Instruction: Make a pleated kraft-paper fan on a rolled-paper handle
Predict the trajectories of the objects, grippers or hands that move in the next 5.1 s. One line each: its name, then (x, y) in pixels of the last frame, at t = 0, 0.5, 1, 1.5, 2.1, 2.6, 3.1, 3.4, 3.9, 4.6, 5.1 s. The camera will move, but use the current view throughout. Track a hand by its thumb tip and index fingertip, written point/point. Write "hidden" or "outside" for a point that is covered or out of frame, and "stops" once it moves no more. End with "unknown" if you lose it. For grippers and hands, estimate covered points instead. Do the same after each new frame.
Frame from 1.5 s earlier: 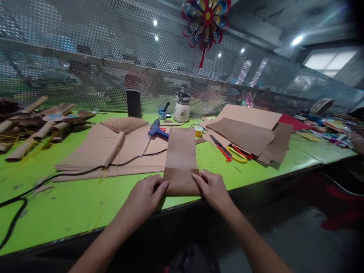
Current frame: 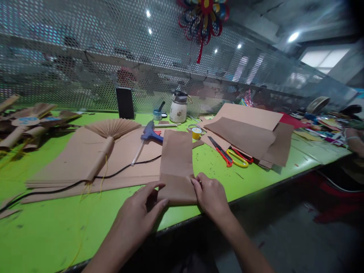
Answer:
folded brown kraft paper strip: (177, 169) (178, 170) (178, 170) (177, 170) (177, 170) (178, 171) (177, 171) (178, 170) (177, 171) (173, 181) (174, 182)
left hand: (164, 197)/(163, 187) (161, 192)/(163, 187) (161, 193)/(161, 184) (159, 193)/(159, 182) (159, 192)/(157, 177) (158, 192)/(156, 179) (159, 193)/(158, 181) (159, 192)/(159, 180) (160, 193)/(160, 182) (159, 214)/(162, 211) (158, 221)/(163, 222)
right hand: (194, 181)/(196, 184) (196, 184)/(196, 192) (195, 188)/(202, 200) (195, 188)/(202, 199) (195, 188)/(202, 199) (196, 189)/(202, 198) (196, 190)/(202, 199) (196, 190)/(202, 199) (197, 192)/(202, 200) (197, 203)/(202, 210) (195, 204)/(202, 210)

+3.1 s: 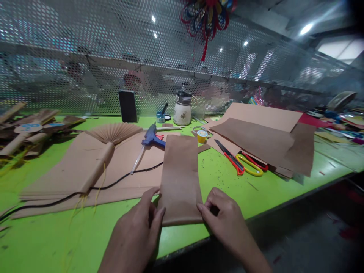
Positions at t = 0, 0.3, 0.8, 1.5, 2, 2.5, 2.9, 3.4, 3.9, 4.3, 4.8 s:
folded brown kraft paper strip: (181, 181) (181, 181) (180, 182) (176, 194) (176, 196) (176, 196) (176, 196) (176, 195) (175, 194) (174, 193) (175, 196)
left hand: (160, 208)/(159, 192) (160, 207)/(160, 192) (160, 209)/(161, 194) (159, 236)/(163, 231) (156, 248)/(163, 248) (155, 248)/(163, 248) (155, 249)/(162, 246) (156, 246)/(162, 244) (162, 244)/(162, 250) (183, 266)/(192, 246) outside/(191, 247)
right hand: (202, 204)/(209, 216) (203, 204)/(209, 216) (203, 208)/(210, 219) (203, 222)/(210, 233) (202, 223)/(210, 231) (203, 223)/(211, 232) (204, 223)/(212, 233) (205, 222)/(211, 231) (206, 224)/(200, 216) (204, 223)/(197, 225) (204, 247)/(192, 241)

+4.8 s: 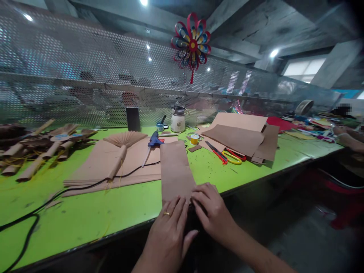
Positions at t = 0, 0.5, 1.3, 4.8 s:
folded brown kraft paper strip: (176, 174) (178, 175) (179, 176) (168, 234)
scissors with red and yellow handles: (231, 155) (231, 155) (231, 155) (238, 161)
left hand: (191, 230)/(189, 205) (186, 228)/(190, 205) (166, 228)/(172, 208) (148, 248)/(162, 239)
right hand: (197, 202)/(189, 199) (196, 219)/(186, 204) (202, 213)/(194, 203) (241, 160)/(234, 154)

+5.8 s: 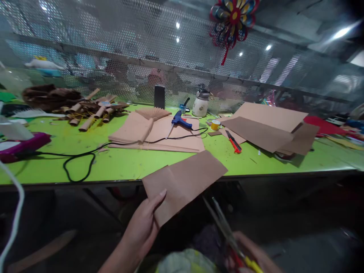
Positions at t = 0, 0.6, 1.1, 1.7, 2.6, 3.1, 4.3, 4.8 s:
folded brown kraft paper strip: (183, 185) (188, 187) (185, 186) (184, 187) (185, 186) (189, 192) (185, 188) (180, 174)
scissors with red and yellow handles: (232, 243) (211, 239) (210, 235) (209, 233) (207, 233) (206, 232) (202, 214) (201, 194)
brown kraft paper offcut: hidden hidden hidden hidden hidden hidden (207, 171) (201, 154)
left hand: (169, 194)/(173, 188) (176, 195)/(180, 189) (175, 194)/(179, 187) (174, 194)/(177, 187) (171, 193)/(176, 187) (171, 191)/(177, 188) (173, 182)/(180, 182) (176, 167)/(180, 167)
right hand: (239, 265)/(222, 244) (200, 248)/(195, 233) (206, 251)/(196, 228) (208, 248)/(196, 230) (204, 248)/(196, 233) (205, 245)/(194, 230) (197, 219)/(189, 217) (196, 198)/(193, 209)

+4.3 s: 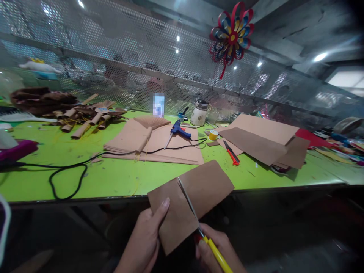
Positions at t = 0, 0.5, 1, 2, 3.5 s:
folded brown kraft paper strip: (185, 205) (181, 190) (181, 187) stops
scissors with red and yellow handles: (203, 235) (202, 212) (200, 205) stops
brown kraft paper offcut: (208, 186) (202, 168) (204, 166) stops
left hand: (172, 199)/(179, 198) (176, 182)/(180, 182) (177, 176)/(181, 179) stops
right hand: (199, 243)/(188, 239) (198, 218)/(193, 229) (194, 208)/(193, 222) (194, 205)/(185, 211) (192, 203)/(189, 216)

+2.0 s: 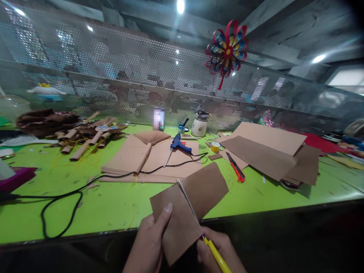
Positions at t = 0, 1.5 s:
right hand: (197, 245)/(188, 246) (195, 241)/(193, 253)

